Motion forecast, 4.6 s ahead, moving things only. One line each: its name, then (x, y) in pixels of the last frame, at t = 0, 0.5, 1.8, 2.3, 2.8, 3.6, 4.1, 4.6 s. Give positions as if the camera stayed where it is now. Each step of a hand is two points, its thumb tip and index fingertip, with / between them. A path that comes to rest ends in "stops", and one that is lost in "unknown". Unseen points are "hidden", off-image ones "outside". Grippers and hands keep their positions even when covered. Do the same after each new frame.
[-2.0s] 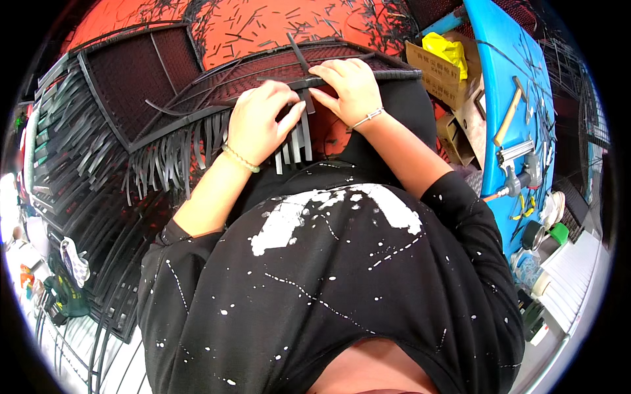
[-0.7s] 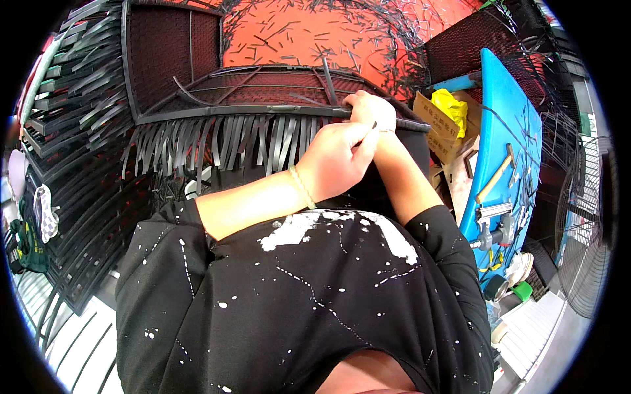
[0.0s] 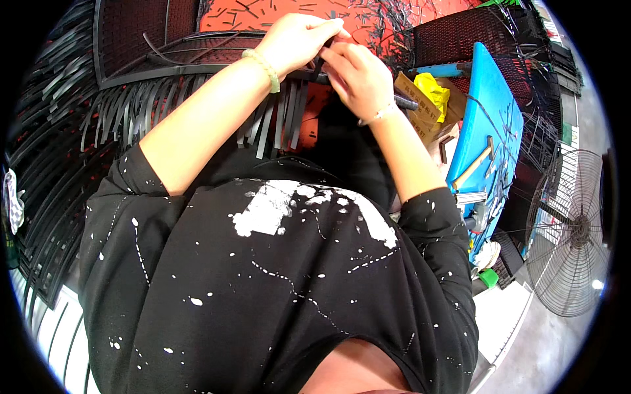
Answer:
black plastic rattan strip: (321, 59) (316, 63) (311, 71) (303, 81) (311, 77) (309, 82) (313, 72) (310, 51)
left hand: (340, 27)/(342, 38) (297, 89)/(288, 55) (297, 88)/(300, 60) (297, 101)/(299, 94) (301, 98)/(306, 86) (305, 93)/(304, 88) (313, 80)/(307, 75) (312, 51)/(299, 52)
right hand: (328, 69)/(323, 57) (321, 54)/(317, 44) (312, 70)/(306, 69) (312, 88)/(306, 67) (314, 82)/(313, 66) (312, 84)/(310, 67) (312, 85)/(312, 66) (318, 102)/(323, 73)

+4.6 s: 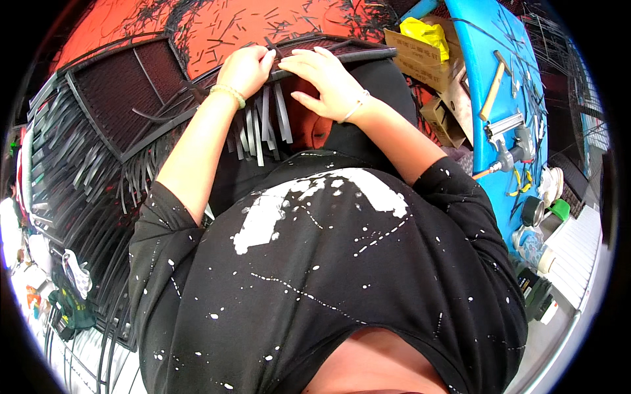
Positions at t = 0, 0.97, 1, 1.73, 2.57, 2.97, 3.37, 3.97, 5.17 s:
gray pneumatic staple gun: (516, 142) (516, 144) (517, 143) (420, 54) (194, 148) (206, 149) (489, 105) (514, 143) (506, 139)
yellow-handled cutting pliers: (517, 181) hidden hidden hidden hidden hidden hidden hidden (509, 198)
black plastic rattan strip: (273, 54) (270, 62) (268, 60) hidden hidden hidden (272, 56) (263, 59) (260, 62)
left hand: (273, 53)/(266, 60) (274, 59)/(259, 70) (274, 58)/(260, 69) (276, 53)/(269, 64) (277, 53)/(270, 65) (273, 52)/(267, 64) (270, 53)/(260, 67) (260, 54)/(253, 69) (247, 39)/(252, 53)
right hand: (298, 93)/(286, 67) (526, 153)/(512, 154) (528, 152)/(514, 150) (454, 88)/(455, 68) (373, 112)/(341, 80) (370, 116)/(343, 84) (498, 112)/(492, 104) (521, 142)/(509, 154) (502, 190)/(512, 212)

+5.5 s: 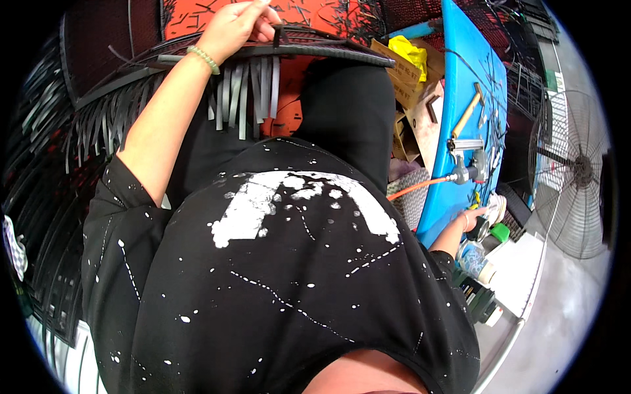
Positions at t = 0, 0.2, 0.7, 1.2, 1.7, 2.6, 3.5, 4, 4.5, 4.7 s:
yellow-handled cutting pliers: (477, 211) (463, 115) (315, 47) (308, 46) (346, 24) (476, 191) (466, 200) stops
black plastic rattan strip: (275, 89) (275, 89) (275, 89) (275, 89) (275, 89) (275, 89) (306, 22) (295, 2) (288, 4) (281, 30)
left hand: outside/(272, 24) outside/(269, 25) outside/(273, 26) (267, 2)/(269, 25) outside (259, 50)/(283, 24) (315, 40)/(306, 62) (304, 19)/(309, 40) (279, 36)/(266, 21) (266, 69)/(252, 43)
right hand: (483, 207)/(466, 214) (450, 115)/(464, 115) (327, 66)/(345, 33) (318, 61)/(333, 30) (335, 43)/(361, 32) (473, 176)/(480, 195) (295, 50)/(295, 40) (285, 59)/(291, 31) (289, 18)/(284, 10) (287, 16)/(283, 10)

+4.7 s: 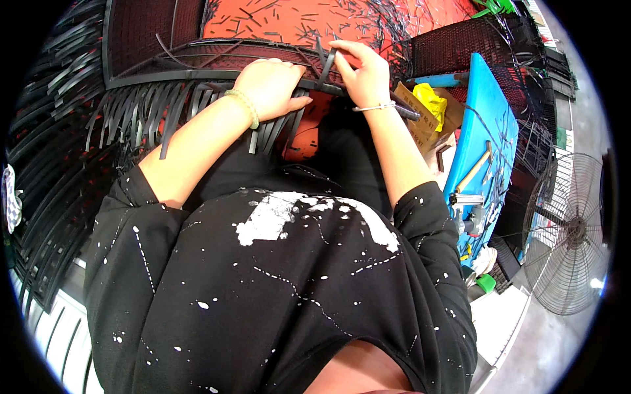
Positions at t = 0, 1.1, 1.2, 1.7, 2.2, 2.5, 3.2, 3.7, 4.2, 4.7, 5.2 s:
gray pneumatic staple gun: (469, 212) (469, 212) (469, 212) (469, 212) (469, 212) (469, 212) (468, 216) (469, 219) (478, 198) (332, 138) (316, 131)
black plastic rattan strip: (327, 67) (316, 90) (312, 90) (313, 88) (316, 77) (313, 63) (313, 59) (315, 60) (320, 53) hidden hidden
left hand: (303, 100)/(296, 71) (313, 111)/(313, 105) (305, 108)/(304, 101) (310, 101)/(307, 97) (314, 81)/(303, 78) (315, 60)/(299, 63) (311, 58)/(286, 64) (313, 59)/(289, 62) (318, 64)/(299, 73) (324, 62)/(306, 67) (323, 62)/(309, 68)
right hand: (335, 54)/(333, 47) (322, 95)/(310, 76) (317, 96)/(312, 77) (315, 89)/(315, 75) (311, 93)/(311, 75) (312, 96)/(314, 74) (480, 227)/(478, 226) (477, 218)/(471, 214) (473, 199)/(474, 194) (384, 160)/(381, 119) (383, 156)/(375, 117)

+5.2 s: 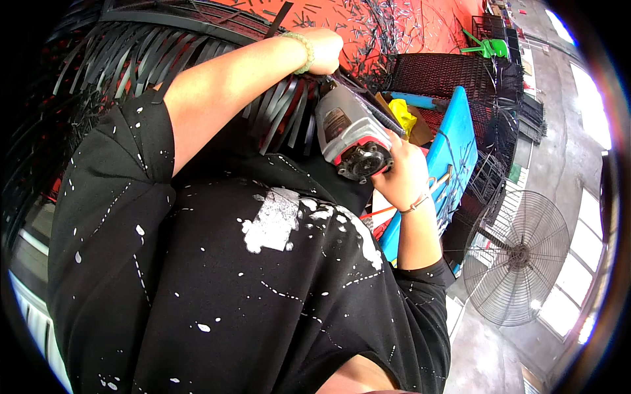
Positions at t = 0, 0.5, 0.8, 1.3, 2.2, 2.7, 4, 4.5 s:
gray pneumatic staple gun: (353, 133) (452, 162) (447, 226) (418, 229) (424, 222) stops
yellow-handled cutting pliers: hidden hidden hidden hidden (396, 256) (443, 200) (372, 104) (375, 110)
black plastic rattan strip: hidden hidden (325, 52) (323, 56) (331, 47) (335, 58) (340, 76) hidden
left hand: (334, 60)/(317, 61) (338, 60)/(314, 59) (327, 51)/(301, 50) (341, 50)/(315, 54) (345, 31)/(327, 44) (350, 34)/(333, 49) (357, 46)/(338, 65) (348, 26)/(350, 41)
right hand: (372, 163)/(377, 127) (417, 174)/(430, 165) (444, 221)/(442, 215) (426, 231)/(414, 225) (390, 253)/(392, 268) (436, 206)/(429, 180) (382, 117)/(390, 92) (379, 127)/(392, 108)

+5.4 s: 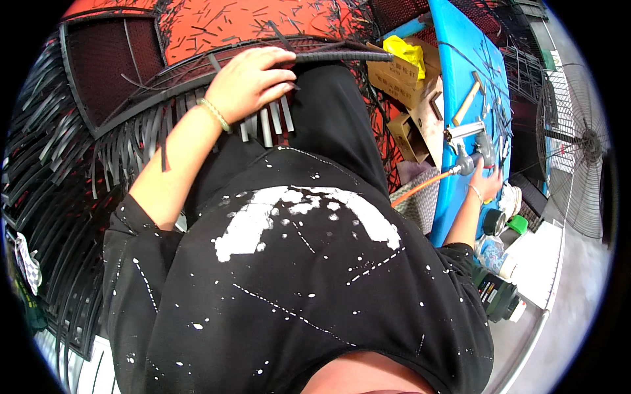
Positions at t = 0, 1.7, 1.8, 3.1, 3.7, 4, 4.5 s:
black plastic rattan strip: (294, 87) (281, 48) (281, 46) (278, 65) (273, 69) stops
left hand: (283, 87)/(289, 75) (273, 75)/(256, 50) (273, 79)/(256, 51) (272, 79)/(262, 50) (275, 87)/(274, 79) (272, 86)/(273, 74) (275, 81)/(273, 79)
right hand: (481, 158)/(497, 165) (285, 38)/(279, 30) (281, 35)/(276, 30) (277, 61)/(273, 59) (280, 71)/(272, 58) stops

